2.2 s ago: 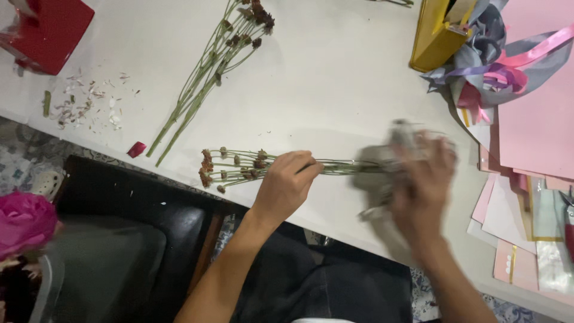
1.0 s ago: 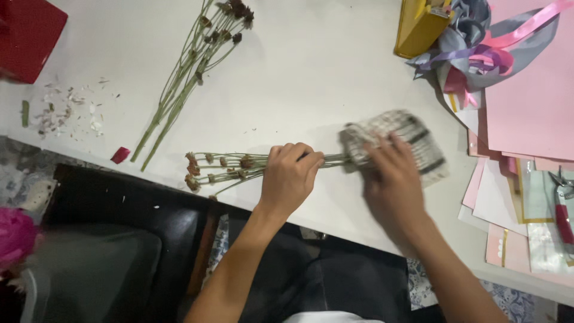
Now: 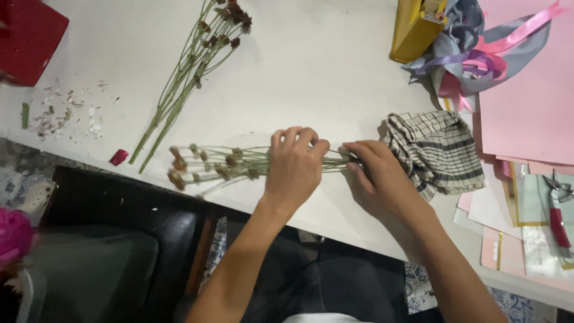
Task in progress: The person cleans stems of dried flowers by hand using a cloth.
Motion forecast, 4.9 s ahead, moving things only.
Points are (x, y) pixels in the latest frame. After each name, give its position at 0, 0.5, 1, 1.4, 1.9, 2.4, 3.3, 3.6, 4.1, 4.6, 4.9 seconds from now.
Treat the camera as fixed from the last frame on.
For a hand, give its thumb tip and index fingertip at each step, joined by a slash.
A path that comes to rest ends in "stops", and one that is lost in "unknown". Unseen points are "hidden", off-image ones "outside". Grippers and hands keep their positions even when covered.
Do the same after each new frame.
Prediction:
checkered cloth: (434, 153) (434, 153) (434, 153) (434, 153) (434, 153) (434, 153) (434, 153) (434, 153) (432, 159) (369, 158) (422, 160)
dried flower sprig with small buds: (278, 163) (266, 92) (209, 85) (187, 77) hidden hidden hidden hidden hidden hidden hidden
dried flower sprig with rust blooms: hidden outside outside outside outside outside outside (287, 168) (287, 171) (288, 167) (281, 165)
left hand: (320, 151)/(325, 152) (332, 182)/(325, 177) (202, 134)/(194, 112) (173, 119)/(165, 100) (250, 142)/(228, 113) (246, 135)/(233, 113) (246, 139)/(229, 114) (297, 179)/(299, 165) (304, 173)/(318, 164) (314, 168)/(321, 168) (311, 167)/(317, 167)
right hand: (351, 165)/(344, 153) (360, 183)/(350, 173) (293, 209)/(290, 182) (295, 205)/(290, 188) (301, 146)/(293, 137) (369, 6)/outside (390, 79)/(386, 81) (373, 174)/(367, 166) (406, 147)/(424, 118) (332, 186)/(323, 155) (397, 180)/(382, 154)

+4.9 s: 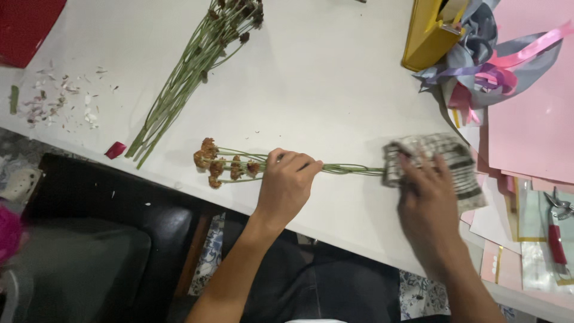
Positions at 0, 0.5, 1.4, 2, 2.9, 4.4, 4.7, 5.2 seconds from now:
checkered cloth: (432, 169) (360, 175) (358, 161) (411, 155) (402, 179) (358, 177) (401, 185) (461, 179)
dried flower sprig with rust blooms: (291, 167) (298, 166) (299, 164) (297, 162) (299, 154) (291, 167) stops
left hand: (317, 169)/(323, 170) (301, 170)/(310, 153) (306, 174)/(293, 133) (303, 168)/(305, 158) (299, 158)/(312, 146) (305, 179)/(311, 169) (306, 178)/(312, 167) (298, 176)/(306, 157)
right hand: (404, 187)/(391, 161) (315, 202)/(314, 166) (342, 186)/(332, 153) (404, 185)/(387, 157) (402, 183)/(398, 145) (321, 208)/(313, 173) (388, 221)/(368, 195) (445, 207)/(443, 167)

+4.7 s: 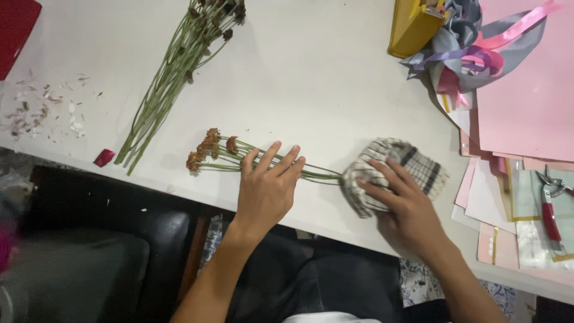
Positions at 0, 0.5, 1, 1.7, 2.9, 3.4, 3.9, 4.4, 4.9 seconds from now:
checkered cloth: (393, 175) (452, 165) (448, 168) stops
dried flower sprig with rust blooms: (283, 167) (283, 166) (276, 165) (300, 85) (210, 80) stops
dried flower sprig with large orange blooms: outside outside outside outside outside outside outside (338, 9) (279, 147)
left hand: (299, 174)/(305, 162) (291, 173)/(298, 153) (328, 181)/(335, 166) (341, 191)/(329, 166) (268, 153)/(256, 127) (268, 150)/(253, 132) (268, 152)/(253, 134) (270, 154)/(254, 135) (224, 152)/(175, 138)
right hand: (383, 211)/(362, 187) (438, 194)/(434, 154) (359, 185)/(348, 163) (338, 198)/(330, 187) (325, 177)/(311, 155) (326, 10)/outside (334, 5)/outside (382, 76)/(378, 68) (365, 175)/(348, 158)

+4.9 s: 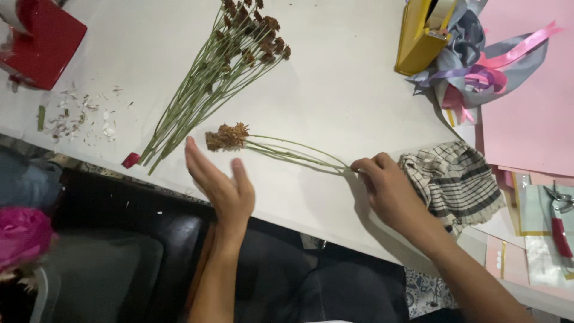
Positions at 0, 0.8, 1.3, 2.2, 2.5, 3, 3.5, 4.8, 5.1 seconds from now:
checkered cloth: (453, 185) (423, 185) (402, 200) (432, 188) (368, 162) (424, 185) (345, 165) (432, 172) (416, 160)
dried flower sprig with large orange blooms: (287, 153) (283, 156) (278, 156) (278, 160) (275, 163) (270, 165) (274, 159) (265, 171) (263, 170)
left hand: (237, 157)/(194, 142) (294, 169)/(295, 159) (295, 170)/(294, 162) (292, 166)/(291, 160) (291, 165)/(290, 153) (291, 166)/(290, 160) (289, 164)/(287, 157) (278, 166)/(281, 159) (276, 167)/(284, 154)
right hand: (371, 184)/(354, 166) (418, 188)/(419, 153) (385, 230)/(367, 195) (412, 212)/(403, 178) (380, 180)/(369, 154) (411, 205)/(405, 179) (320, 193)/(308, 160) (427, 203)/(417, 168) (395, 187)/(379, 159)

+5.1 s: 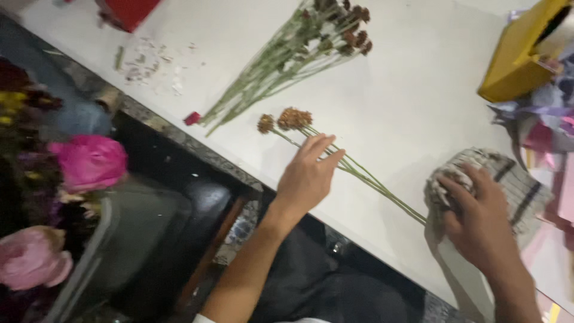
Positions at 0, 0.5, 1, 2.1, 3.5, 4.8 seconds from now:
checkered cloth: (484, 193) (493, 203) stops
dried flower sprig with large orange blooms: (341, 163) (340, 153) (427, 103) hidden hidden hidden
bunch of dark dried flowers: (287, 58) (287, 58) (312, 66) (353, 108) (470, 62) (488, 62)
left hand: (333, 162)/(344, 150) (274, 95)/(280, 68) (297, 109)/(285, 73) (358, 144)/(328, 100) (389, 164)/(405, 69) (486, 145)/(446, 149)
right hand: (449, 214)/(441, 181) (390, 201)/(387, 182) (398, 171)/(400, 158) (366, 115)/(378, 116) (373, 137)/(415, 86) (366, 146)/(384, 146)

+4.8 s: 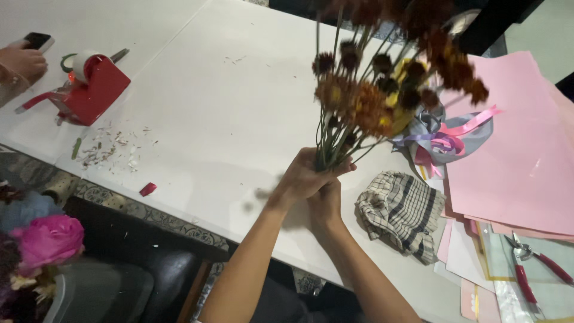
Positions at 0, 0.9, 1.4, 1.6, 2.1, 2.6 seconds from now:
checkered cloth: (401, 214) (401, 214) (397, 211) (384, 212) (210, 166) (298, 198)
bunch of dark dried flowers: (354, 117) (351, 125) (188, 144) (160, 173) (136, 199) (153, 174)
left hand: (360, 170)/(340, 178) (357, 183)/(341, 192) (254, 189)/(257, 205) (222, 228)/(229, 241) (194, 250)/(194, 272) (207, 213)/(219, 241)
right hand: (300, 188)/(312, 185) (298, 204)/(311, 179) (369, 205)/(394, 184) (352, 213)/(380, 187) (186, 180)/(191, 154) (281, 205)/(290, 181)

